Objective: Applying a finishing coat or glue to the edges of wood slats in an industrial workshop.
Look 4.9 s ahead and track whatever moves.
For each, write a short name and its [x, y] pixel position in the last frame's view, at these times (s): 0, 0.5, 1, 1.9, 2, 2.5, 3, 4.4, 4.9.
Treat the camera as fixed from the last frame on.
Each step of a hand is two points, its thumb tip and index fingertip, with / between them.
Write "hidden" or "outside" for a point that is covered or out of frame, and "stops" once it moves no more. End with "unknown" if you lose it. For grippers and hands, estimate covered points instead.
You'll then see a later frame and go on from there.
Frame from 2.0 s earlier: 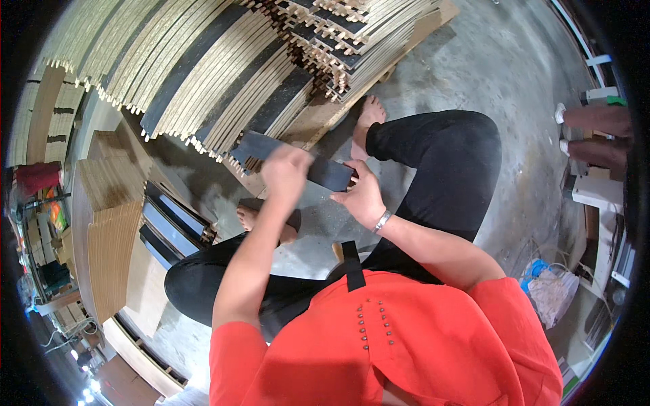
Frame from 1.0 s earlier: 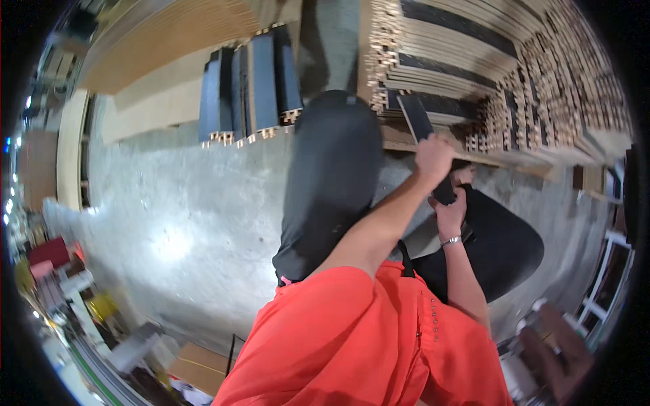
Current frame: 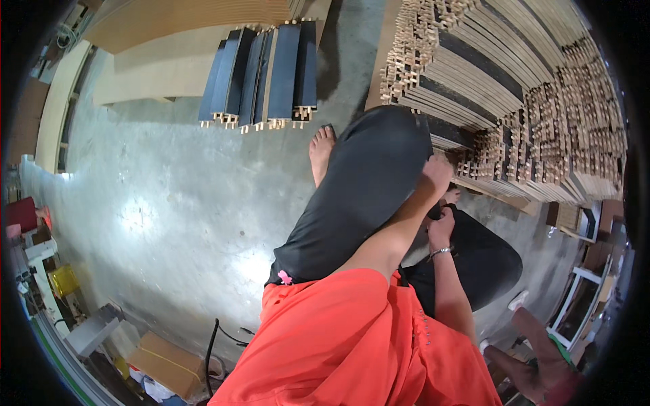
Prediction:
black wood slat with dowels: [431, 167] [428, 168] [424, 169] [423, 171] [425, 171] [427, 178] [427, 175] [445, 301] [442, 301]
small metal scraper blade: hidden hidden hidden [416, 162] [404, 121] [413, 118] [422, 116] [400, 122] [410, 145]
left hand: [442, 175]/[442, 170] [455, 183]/[453, 180] [421, 168]/[422, 166] [410, 158]/[411, 160] [401, 125]/[400, 126] [422, 143]/[421, 145] [418, 123]/[416, 123] [396, 125]/[393, 125] [408, 146]/[408, 144]
right hand: [423, 215]/[435, 210] [432, 210]/[436, 204] [412, 218]/[433, 208] [406, 218]/[427, 209] [409, 216]/[428, 209] [429, 213]/[415, 214] [430, 216]/[417, 216] [430, 322]/[419, 317] [473, 303]/[464, 301]

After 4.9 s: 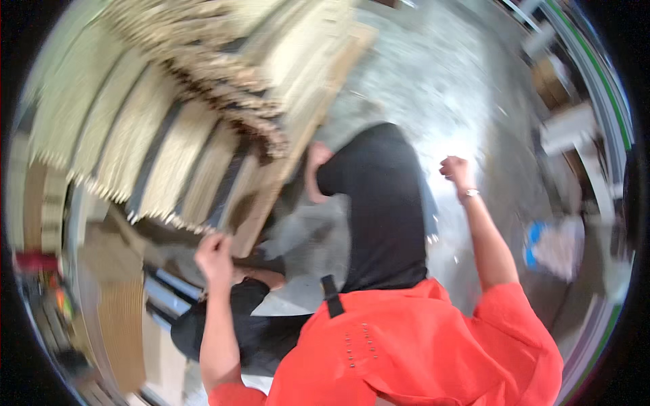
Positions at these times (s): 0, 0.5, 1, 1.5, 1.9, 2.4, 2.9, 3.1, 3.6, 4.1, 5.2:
black wood slat with dowels: [154, 152] [156, 152] [168, 157] [226, 189] [254, 206] [262, 211] [261, 207] [262, 210] [259, 204] [261, 209] [270, 212]
small metal scraper blade: [225, 236] [235, 221] [231, 217] [189, 232] [215, 216] [231, 211] [249, 206] [257, 204] [298, 210] hidden hidden
left hand: [226, 239]/[224, 239] [238, 227]/[234, 225] [234, 222]/[229, 222] [192, 237]/[195, 240] [216, 221]/[215, 222] [233, 203]/[234, 206] [265, 209]/[266, 211] [261, 207]/[261, 209] [284, 210]/[284, 208] [254, 206]/[253, 209] [234, 205]/[236, 205]
right hand: [445, 157]/[440, 166] [202, 113]/[184, 94] [212, 123]/[196, 99] [281, 191]/[283, 156] [292, 222]/[294, 193] [299, 232]/[294, 203] [297, 230]/[301, 199] [295, 232]/[296, 198] [293, 225]/[295, 190] [292, 228]/[295, 199] [310, 228]/[314, 204]

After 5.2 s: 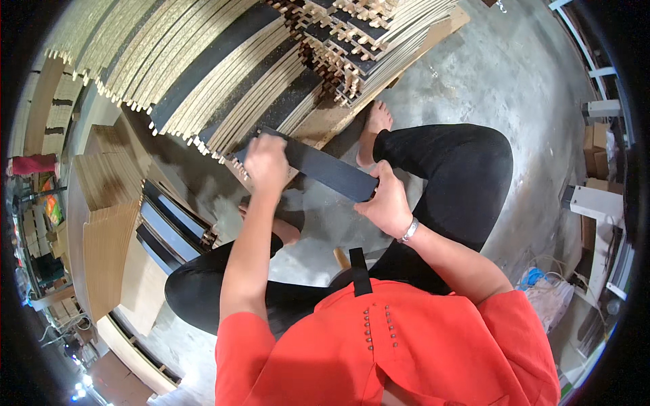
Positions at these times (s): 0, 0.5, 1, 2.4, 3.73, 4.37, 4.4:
black wood slat with dowels: [320, 166] [319, 165] [319, 162] [314, 163] [479, 208] hidden hidden
black wood slat with dowels: [208, 57] [208, 57] [208, 57] [208, 57] [208, 57] [211, 70] [212, 68]
left hand: [276, 145]/[278, 146] [262, 143]/[263, 145] [297, 167]/[298, 168] [344, 199]/[343, 199] [300, 184]/[300, 187] [305, 183]/[303, 183] [306, 182]/[304, 182]
right hand: [362, 199]/[375, 175] [362, 197]/[372, 173] [362, 188]/[351, 200] [371, 178]/[360, 196] [508, 187]/[501, 185] [281, 37]/[260, 21] [283, 37]/[264, 21]

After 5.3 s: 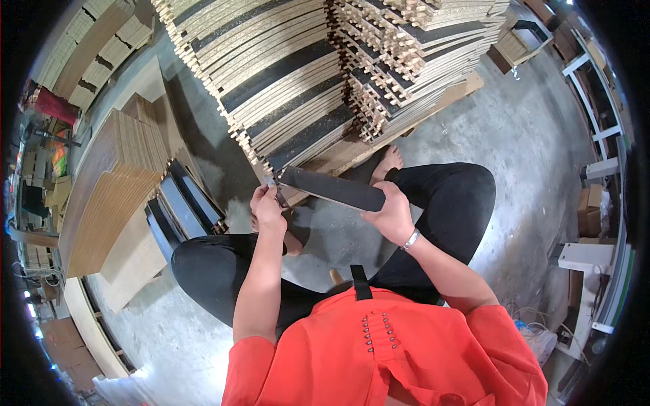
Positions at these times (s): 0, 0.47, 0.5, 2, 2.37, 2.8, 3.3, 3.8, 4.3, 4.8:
black wood slat with dowels: [333, 189] [336, 179] [336, 178] [342, 179] [342, 174] [342, 173] [343, 174] [341, 176] [342, 172] [347, 174]
small metal scraper blade: [271, 185] [296, 154] [294, 152] hidden hidden hidden hidden [321, 165] [363, 193] [346, 165]
left hand: [271, 185]/[272, 185] [294, 162]/[292, 158] [291, 158]/[288, 155] [324, 173]/[326, 173] [354, 188]/[354, 191] [362, 191]/[366, 191] [348, 183]/[349, 184] [304, 164]/[303, 165] [353, 194]/[351, 194] [333, 162]/[332, 164]
right hand: [366, 212]/[377, 187] [361, 214]/[372, 187] [361, 214]/[372, 187] [367, 217]/[376, 194] [368, 209]/[384, 184] [367, 204]/[383, 178] [369, 207]/[382, 185] [368, 212]/[380, 194] [378, 193]/[364, 209] [385, 193]/[370, 208]

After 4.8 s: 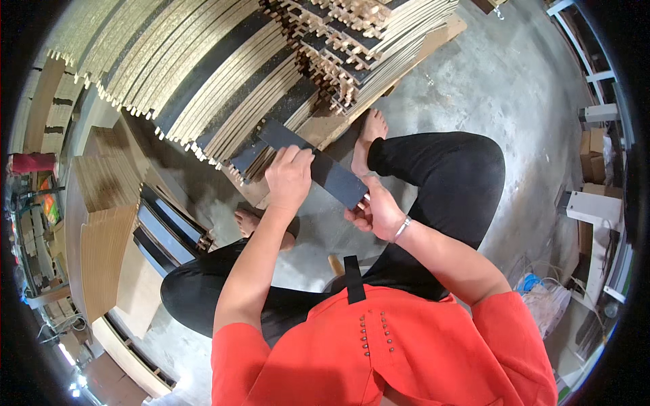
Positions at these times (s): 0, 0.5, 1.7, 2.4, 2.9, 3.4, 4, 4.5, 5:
small metal scraper blade: [314, 151] hidden hidden [339, 192] [312, 174] [312, 184] [337, 196] [338, 197] [335, 193]
left hand: [298, 151]/[297, 153] [336, 178]/[337, 177] [329, 203]/[332, 202] [330, 195]/[329, 192] [310, 184]/[313, 185] [310, 198]/[312, 191] [325, 210]/[333, 191] stops
right hand: [365, 176]/[351, 196] [366, 167]/[352, 189] [362, 169]/[349, 192] [359, 162]/[342, 189] [346, 174]/[345, 187] [344, 193]/[346, 189] [338, 204]/[341, 192] stops

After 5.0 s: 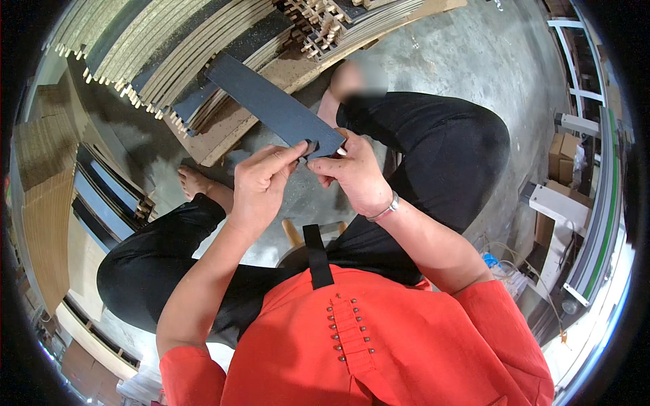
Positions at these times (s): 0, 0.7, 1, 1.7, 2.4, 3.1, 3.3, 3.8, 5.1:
black wood slat with dowels: [275, 106] [272, 109] [276, 111] [285, 119] [268, 114] [522, 167] [448, 188] [445, 199] hidden
black wood slat with dowels: [130, 14] [130, 14] [130, 14] [130, 14] [130, 14] [130, 14] [130, 14] [130, 14] [118, 60]
small metal scraper blade: [306, 150] [282, 128] [260, 114] [264, 77] [200, 100] [161, 113] [160, 117] [186, 123] [143, 106]
left hand: [290, 165]/[305, 145] [268, 143]/[272, 127] [246, 128]/[247, 118] [245, 86]/[253, 75] [189, 112]/[190, 106] [156, 122]/[156, 112] [153, 130]/[154, 120] [176, 133]/[174, 120] [143, 108]/[149, 115]
right hand: [311, 165]/[315, 150] [312, 155]/[315, 146] [307, 161]/[314, 145] [312, 173]/[327, 144] [308, 170]/[324, 137] [484, 218]/[495, 210] [427, 222]/[438, 219] [480, 168]/[469, 165] [294, 57]/[308, 16]

